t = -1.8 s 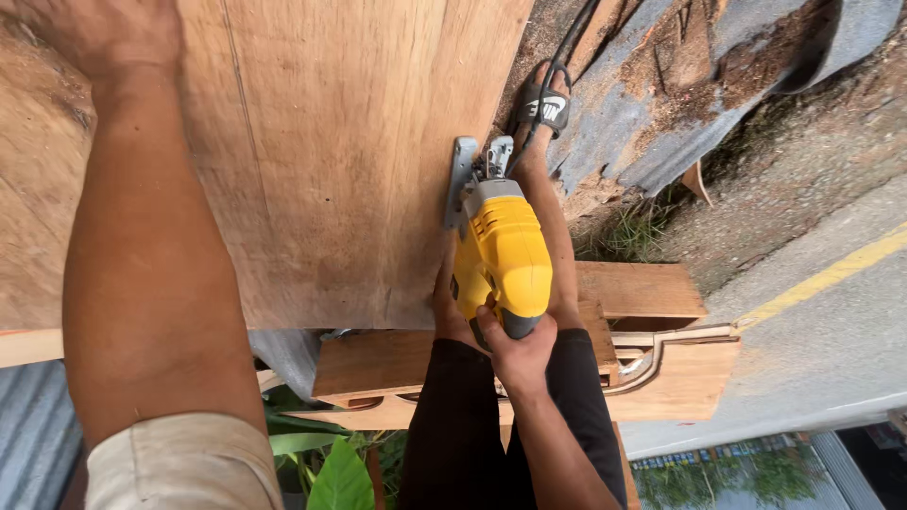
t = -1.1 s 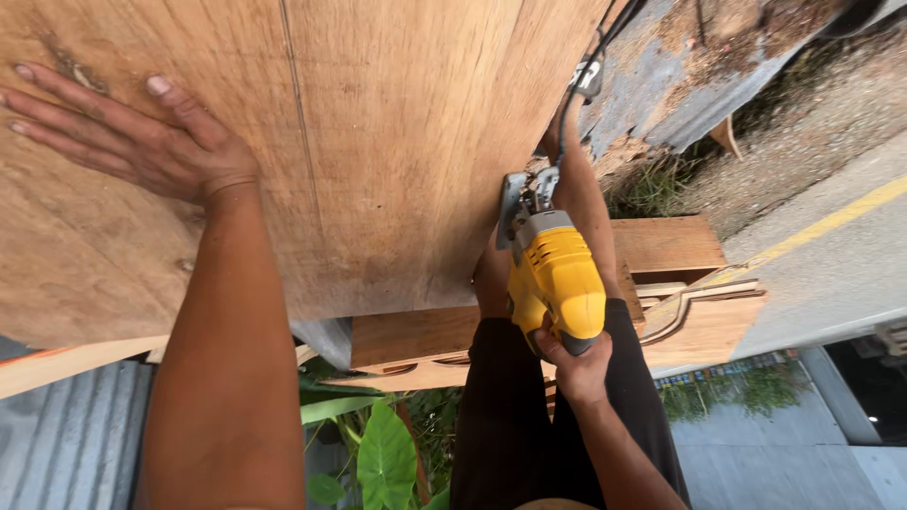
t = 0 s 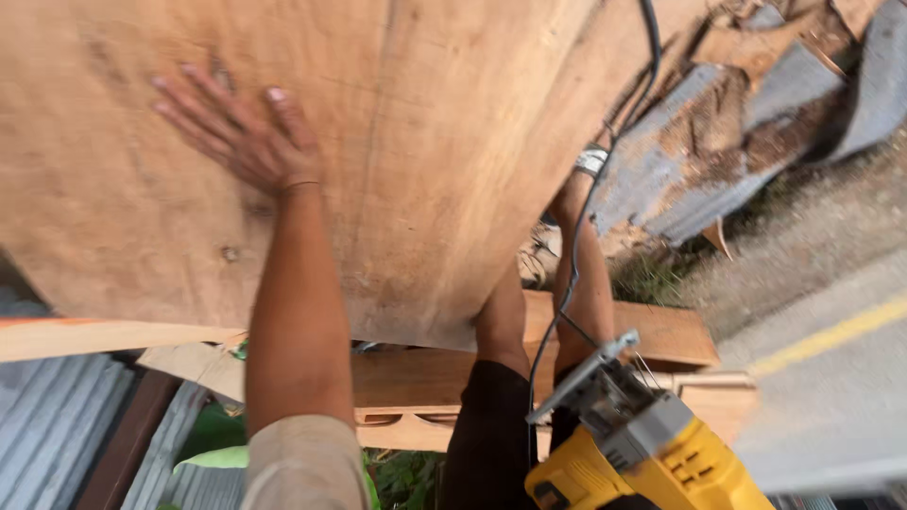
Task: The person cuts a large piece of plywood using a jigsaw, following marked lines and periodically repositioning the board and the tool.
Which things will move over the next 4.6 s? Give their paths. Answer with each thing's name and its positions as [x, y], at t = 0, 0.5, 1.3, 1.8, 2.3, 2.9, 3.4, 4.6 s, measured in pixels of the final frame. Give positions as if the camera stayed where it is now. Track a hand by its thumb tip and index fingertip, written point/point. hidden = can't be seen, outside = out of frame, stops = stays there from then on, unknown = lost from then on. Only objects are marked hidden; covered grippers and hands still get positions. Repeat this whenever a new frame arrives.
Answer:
yellow corded jigsaw: [655, 453] [648, 400] [640, 329] [582, 306] [558, 301] [559, 299] [561, 290] [566, 278]

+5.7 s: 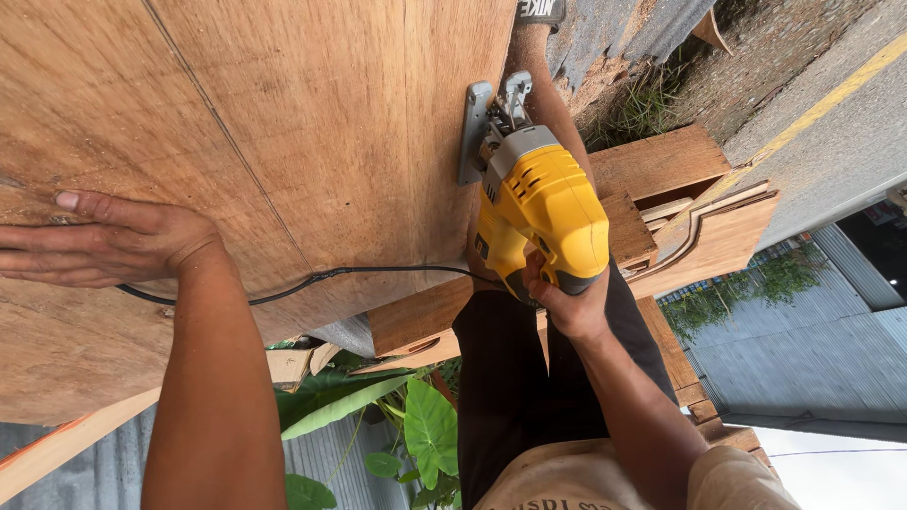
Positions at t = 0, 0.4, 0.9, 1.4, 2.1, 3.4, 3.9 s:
yellow corded jigsaw: [539, 195] [541, 190] [548, 180] [554, 170] [560, 148] [578, 109] [589, 92]
right hand: [530, 287]/[537, 256] [533, 282]/[543, 238] [537, 274]/[547, 225] [542, 268]/[549, 228] [552, 253]/[564, 199] [566, 230]/[581, 171] [572, 221]/[590, 163]

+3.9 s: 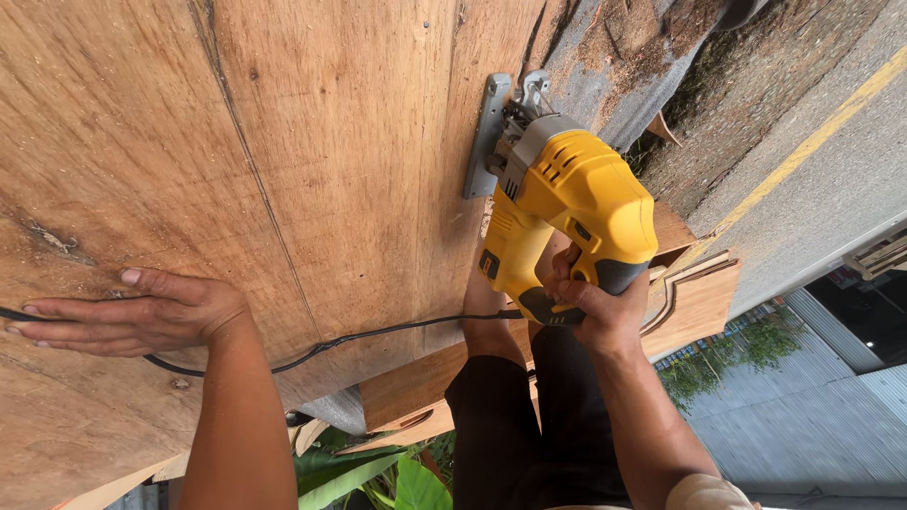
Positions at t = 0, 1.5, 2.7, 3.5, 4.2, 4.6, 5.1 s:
yellow corded jigsaw: [570, 187] [587, 138] [605, 93] [613, 70] [638, 12] outside outside
right hand: [564, 288]/[575, 241] [593, 254]/[608, 197] [613, 223]/[621, 174] [625, 203]/[631, 151] [652, 159]/[654, 108] [669, 132]/[668, 81] [702, 100]/[694, 44]

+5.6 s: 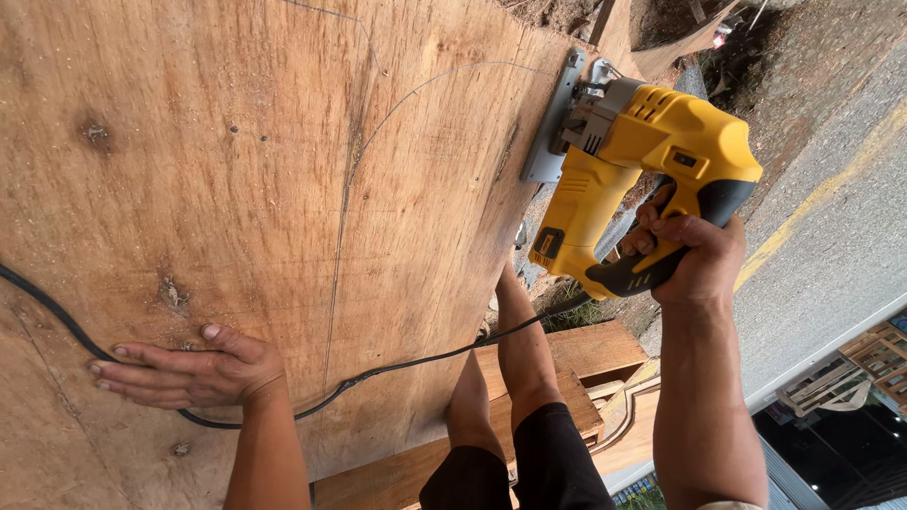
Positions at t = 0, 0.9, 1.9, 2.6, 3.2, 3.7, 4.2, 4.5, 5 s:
yellow corded jigsaw: [643, 144] [654, 117] [623, 154] [682, 244] outside [856, 207] [594, 357] [568, 382] [616, 395]
left hand: [204, 329]/[120, 348] [204, 328]/[120, 346] [208, 321]/[118, 334] [602, 373]/[606, 367] [572, 366]/[563, 353] [586, 352]/[579, 342] [618, 362]/[602, 348] [622, 308]/[615, 293] [603, 300]/[594, 287]
right hand: [670, 233]/[659, 193] [690, 202]/[682, 166] [682, 169]/[677, 156] [710, 256]/[707, 240] outside outside [689, 375]/[642, 350] [637, 398]/[599, 378] [677, 426]/[630, 399]

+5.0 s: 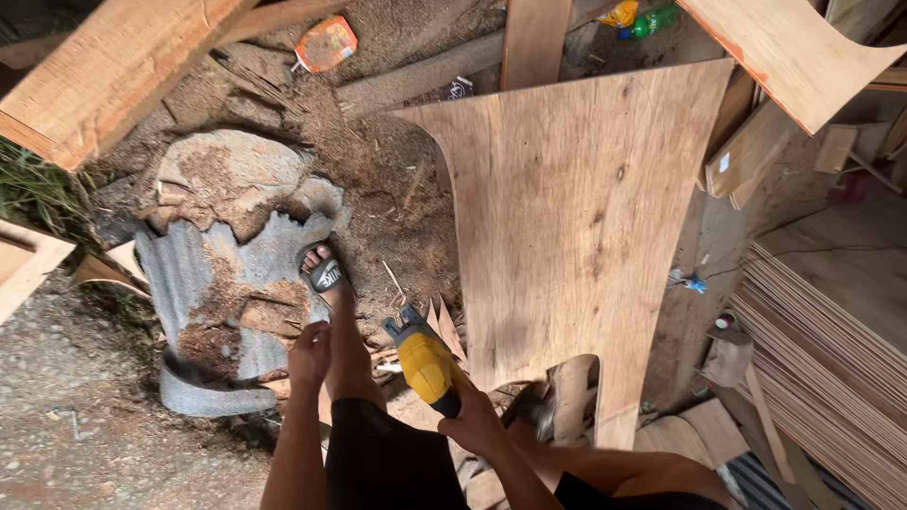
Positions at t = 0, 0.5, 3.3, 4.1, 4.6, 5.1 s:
yellow corded jigsaw: [425, 363] [455, 359] [486, 330] [487, 325] [484, 324] [493, 327]
left hand: [324, 330]/[324, 323] [293, 356]/[296, 352] unknown
right hand: [446, 422]/[444, 382] [474, 412]/[476, 385] [483, 361]/[485, 360] [483, 354]/[487, 349] [484, 358]/[488, 354] [489, 363]/[493, 354]

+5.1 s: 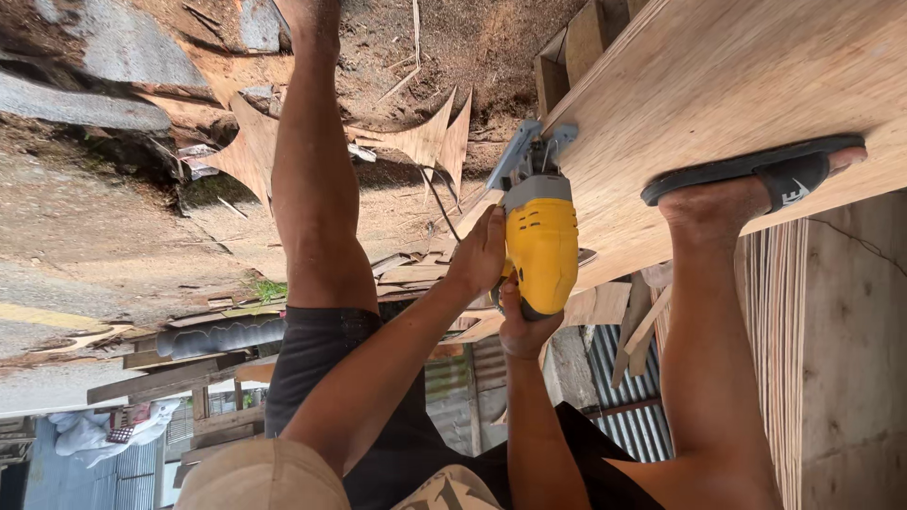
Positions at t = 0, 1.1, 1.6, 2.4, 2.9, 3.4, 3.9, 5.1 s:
yellow corded jigsaw: [539, 235] [531, 245] [532, 237] [541, 230] [544, 224] [544, 221] [531, 231] [554, 213]
left hand: [494, 217]/[496, 212] [490, 216]/[487, 210] [490, 208]/[495, 213] [498, 203]/[499, 202] [499, 194]/[507, 201] [493, 185]/[509, 194] [481, 192]/[499, 198] [502, 176]/[517, 178]
right hand: [507, 288]/[518, 277] [492, 296]/[511, 275] [493, 293]/[512, 274] [500, 289]/[517, 269] [500, 284]/[523, 262] [499, 283]/[518, 263] [484, 290]/[498, 276] [508, 278]/[527, 261]

